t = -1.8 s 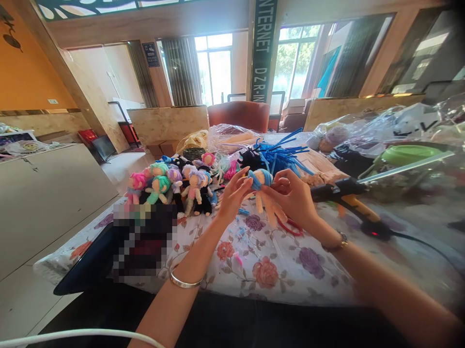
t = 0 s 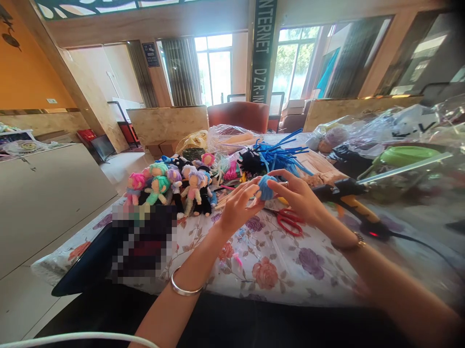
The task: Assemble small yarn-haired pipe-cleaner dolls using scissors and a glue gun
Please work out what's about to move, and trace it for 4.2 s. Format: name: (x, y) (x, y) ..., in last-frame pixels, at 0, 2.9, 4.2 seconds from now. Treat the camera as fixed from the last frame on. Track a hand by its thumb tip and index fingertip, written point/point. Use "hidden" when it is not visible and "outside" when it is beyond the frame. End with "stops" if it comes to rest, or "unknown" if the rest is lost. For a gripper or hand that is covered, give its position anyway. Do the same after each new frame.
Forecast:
blue-haired peach pipe-cleaner doll: (267, 190) (263, 196) (269, 218)
black and orange glue gun: (349, 195) (350, 164) hidden
left hand: (262, 199)/(263, 188) (264, 196)/(254, 167) (264, 218)/(268, 190)
right hand: (268, 182)/(265, 179) (325, 169)/(334, 176) unknown

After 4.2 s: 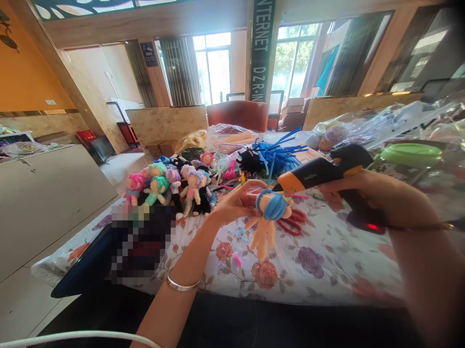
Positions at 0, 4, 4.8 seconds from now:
blue-haired peach pipe-cleaner doll: (267, 217) (256, 191) (254, 193)
red-handled scissors: (291, 220) (286, 219) (277, 183)
left hand: (262, 217)/(266, 189) (253, 185)/(251, 171) (256, 188)/(254, 176)

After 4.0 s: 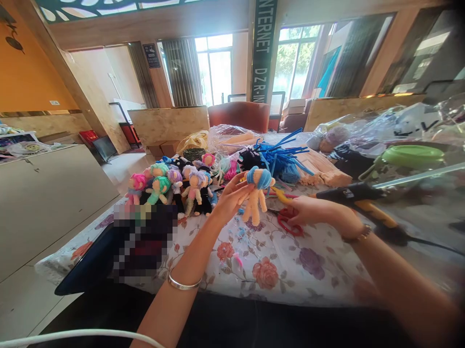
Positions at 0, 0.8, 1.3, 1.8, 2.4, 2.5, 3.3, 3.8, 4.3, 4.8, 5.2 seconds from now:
red-handled scissors: (288, 219) (279, 184) (277, 188) (277, 187) (289, 190) (289, 190) (285, 193) (292, 183) (285, 182) stops
left hand: (255, 185)/(253, 172) (257, 188)/(255, 176) (265, 200)/(258, 179) (263, 192)/(250, 170) (263, 193)/(255, 172) (263, 192)/(255, 173) (263, 193)/(255, 176) (265, 198)/(259, 176) (264, 198)/(256, 166) (258, 187)/(255, 170) (259, 187)/(256, 173)
right hand: (289, 222)/(290, 218) (274, 176)/(271, 185) (263, 187)/(272, 186) (263, 185)/(271, 185) (273, 188)/(289, 194) (273, 189)/(290, 195) (270, 193)/(282, 198) (275, 177)/(273, 189) (267, 189)/(277, 182) (265, 193)/(277, 184) (264, 193)/(276, 185)

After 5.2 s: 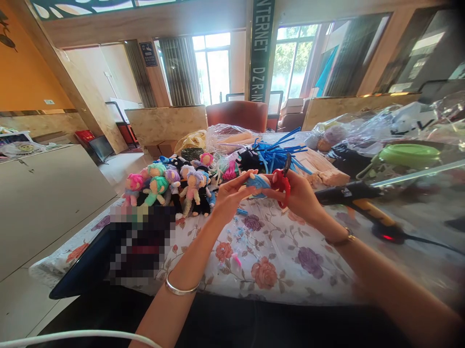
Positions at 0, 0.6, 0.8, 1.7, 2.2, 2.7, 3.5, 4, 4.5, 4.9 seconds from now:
red-handled scissors: (282, 183) (280, 183) (280, 184) (280, 184) (280, 184) (282, 184) (286, 180) (287, 182) (299, 170) (296, 171)
left hand: (257, 187)/(254, 172) (257, 188)/(256, 173) (258, 189)/(256, 174) (258, 188)/(254, 174) (259, 189)/(255, 174) (259, 190)/(255, 174) (269, 205)/(260, 170) (267, 197)/(259, 176) stops
right hand: (262, 193)/(274, 185) (261, 193)/(274, 186) (260, 193)/(274, 186) (260, 191)/(274, 187) (260, 192)/(273, 186) (261, 192)/(274, 184) (263, 182)/(276, 185) (273, 172)/(268, 183) (280, 168)/(284, 174) (279, 170)/(286, 176)

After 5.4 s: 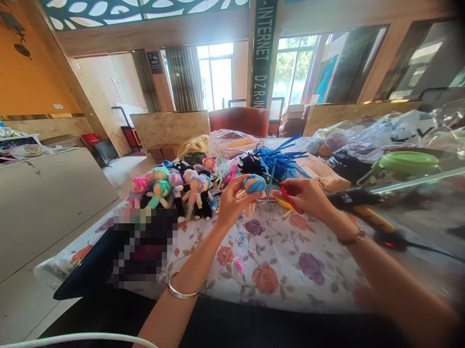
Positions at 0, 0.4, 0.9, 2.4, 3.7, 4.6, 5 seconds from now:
blue-haired peach pipe-cleaner doll: (252, 189) (255, 191) (258, 191) (259, 191) (259, 193) (251, 212) (251, 212)
red-handled scissors: (286, 195) (283, 198) (282, 198) (290, 195) (283, 199) (290, 223) (284, 225)
left hand: (262, 194)/(251, 177) (263, 197)/(254, 179) (265, 199)/(256, 180) (266, 203)/(255, 180) (267, 205)/(256, 181) (247, 194)/(242, 182) (256, 193)/(255, 193)
right hand: (272, 195)/(289, 199) (268, 197)/(285, 203) (268, 196)/(287, 202) (279, 192)/(292, 195) (276, 198)/(290, 201) (285, 224)/(300, 224) (275, 203)/(277, 207)

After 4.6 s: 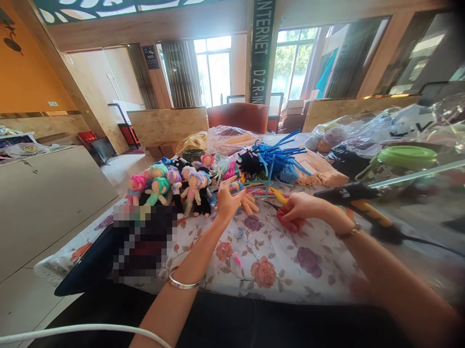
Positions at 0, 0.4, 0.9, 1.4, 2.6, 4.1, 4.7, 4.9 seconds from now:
left hand: (245, 191)/(240, 179) (254, 189)/(253, 189) (263, 195)/(261, 191) (262, 194)/(257, 193) (265, 197)/(257, 197) (254, 213)/(257, 212) (228, 184)/(229, 185) (219, 188)/(221, 183)
right hand: (283, 220)/(298, 219) (273, 199)/(275, 203) (262, 196)/(261, 195) (259, 198)/(259, 196) (259, 198)/(263, 197) (271, 182)/(272, 185) (270, 174)/(270, 177) (268, 174)/(266, 168)

